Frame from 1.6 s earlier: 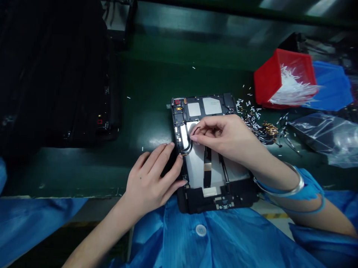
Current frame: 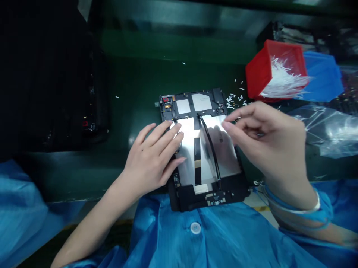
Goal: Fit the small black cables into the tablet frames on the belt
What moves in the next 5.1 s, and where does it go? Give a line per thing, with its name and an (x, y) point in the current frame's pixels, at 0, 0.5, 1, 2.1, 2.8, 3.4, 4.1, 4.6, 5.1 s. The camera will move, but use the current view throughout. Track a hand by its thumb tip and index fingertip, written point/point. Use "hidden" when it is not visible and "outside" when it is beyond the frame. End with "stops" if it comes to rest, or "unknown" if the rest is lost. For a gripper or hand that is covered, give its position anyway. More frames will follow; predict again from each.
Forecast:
black tablet frame: (201, 149) (201, 151) (185, 24) outside stops
black tablet frame: (300, 33) (300, 33) (300, 33) (300, 33) (300, 33) (300, 33) (300, 33) (279, 28) (254, 33)
small black cable: (176, 128) (183, 122) hidden hidden hidden hidden hidden hidden hidden
small black cable: hidden hidden (279, 133) (251, 115) (246, 114) (244, 111) (292, 82) (298, 84) (329, 81)
right hand: (223, 124)/(224, 125) (244, 154)/(229, 128) (286, 137)/(284, 135) (260, 116)/(256, 118) (260, 113)/(254, 115) (308, 77)/(294, 77) (299, 90)/(292, 83) (309, 90)/(295, 88) (333, 85)/(342, 85)

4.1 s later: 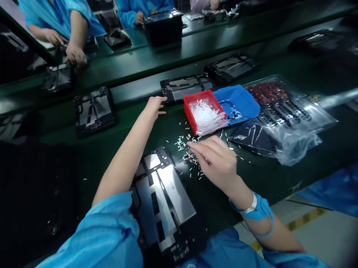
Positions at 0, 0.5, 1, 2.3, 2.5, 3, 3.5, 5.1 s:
black tablet frame: (187, 87) (194, 84) (120, 157) (167, 207) (167, 207) (167, 207) (167, 207) (132, 221)
small black cable: (187, 144) (190, 146) (204, 142) (132, 225) (132, 224) (134, 217) (134, 213) (105, 225)
left hand: (166, 98)/(163, 95) (172, 83)/(170, 83) (90, 199)/(85, 208) (129, 260)/(128, 236) (129, 255)/(128, 235) (135, 256)/(134, 225) (136, 262)/(136, 226) unknown
right hand: (195, 148)/(187, 146) (199, 148)/(190, 148) (209, 142)/(210, 145) (128, 211)/(128, 209) (128, 208)/(130, 210) (131, 202)/(132, 204) (135, 197)/(134, 203) (160, 223)/(168, 184)

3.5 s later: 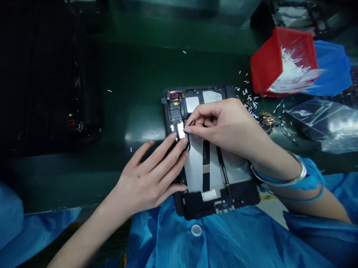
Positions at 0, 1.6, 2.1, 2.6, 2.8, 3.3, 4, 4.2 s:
black tablet frame: (209, 150) (185, 149) (166, 51) outside stops
small black cable: (188, 141) (184, 131) hidden hidden hidden hidden hidden hidden
small black cable: hidden hidden (300, 132) (290, 129) (288, 129) (271, 128) (252, 119) (244, 119)
right hand: (187, 127)/(188, 131) (250, 153)/(237, 124) (313, 137)/(307, 137) (297, 132)/(289, 137) (299, 133)/(290, 137) (281, 124)/(276, 129) (281, 115)/(268, 118) (256, 118)/(243, 124)

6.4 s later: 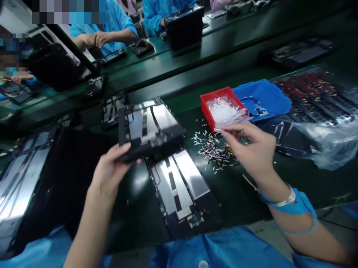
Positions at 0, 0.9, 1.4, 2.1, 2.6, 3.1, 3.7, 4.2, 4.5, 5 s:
black tablet frame: (180, 112) (168, 186) (168, 186) (168, 186) (168, 186) (168, 186) (164, 188) (144, 140) (138, 123) (130, 104)
small black cable: (219, 131) (147, 191) (147, 189) (149, 182) (149, 180) (147, 178) (140, 184) hidden hidden hidden
small black cable: hidden hidden hidden hidden hidden hidden hidden (251, 149) (255, 144) (223, 164)
right hand: (222, 131)/(220, 131) (147, 187)/(145, 182) (146, 180)/(149, 181) (151, 174)/(151, 178) (150, 172)/(150, 175) (148, 169)/(146, 168) (179, 194)/(188, 176) (257, 153)/(251, 151) (262, 152)/(257, 153) (223, 162)/(227, 164)

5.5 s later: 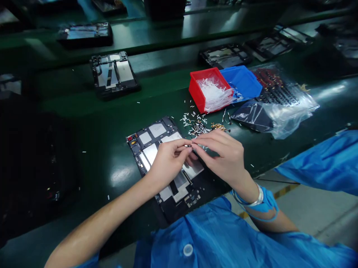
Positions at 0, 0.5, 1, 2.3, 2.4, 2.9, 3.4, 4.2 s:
small black cable: (191, 146) (188, 145) (182, 137) (146, 172) (145, 172) (148, 170) (147, 164) (146, 160)
left hand: (193, 148)/(199, 147) (192, 147)/(192, 130) (186, 135)/(180, 116) (135, 197)/(144, 180) (132, 197)/(144, 179) (140, 194)/(149, 177) (149, 196)/(152, 174) (148, 195)/(154, 176)
right hand: (195, 142)/(191, 147) (193, 144)/(188, 149) (223, 94)/(216, 86) (133, 168)/(140, 162) (132, 167)/(142, 162) (143, 161)/(147, 161) (146, 158)/(147, 160) (143, 154)/(144, 156)

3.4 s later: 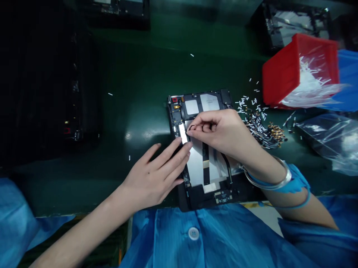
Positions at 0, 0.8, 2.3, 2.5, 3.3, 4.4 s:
black tablet frame: (206, 147) (206, 147) outside outside stops
small black cable: hidden hidden (303, 124) (299, 120) (270, 138) (252, 130)
left hand: (183, 177)/(189, 154) (184, 176)/(191, 156) (163, 1)/outside (171, 12)/outside (284, 138)/(271, 147) (249, 133)/(260, 106)
right hand: (188, 132)/(189, 135) (185, 126)/(187, 129) (309, 129)/(303, 128) (306, 126)/(298, 126) (269, 144)/(262, 148) (267, 133)/(255, 133)

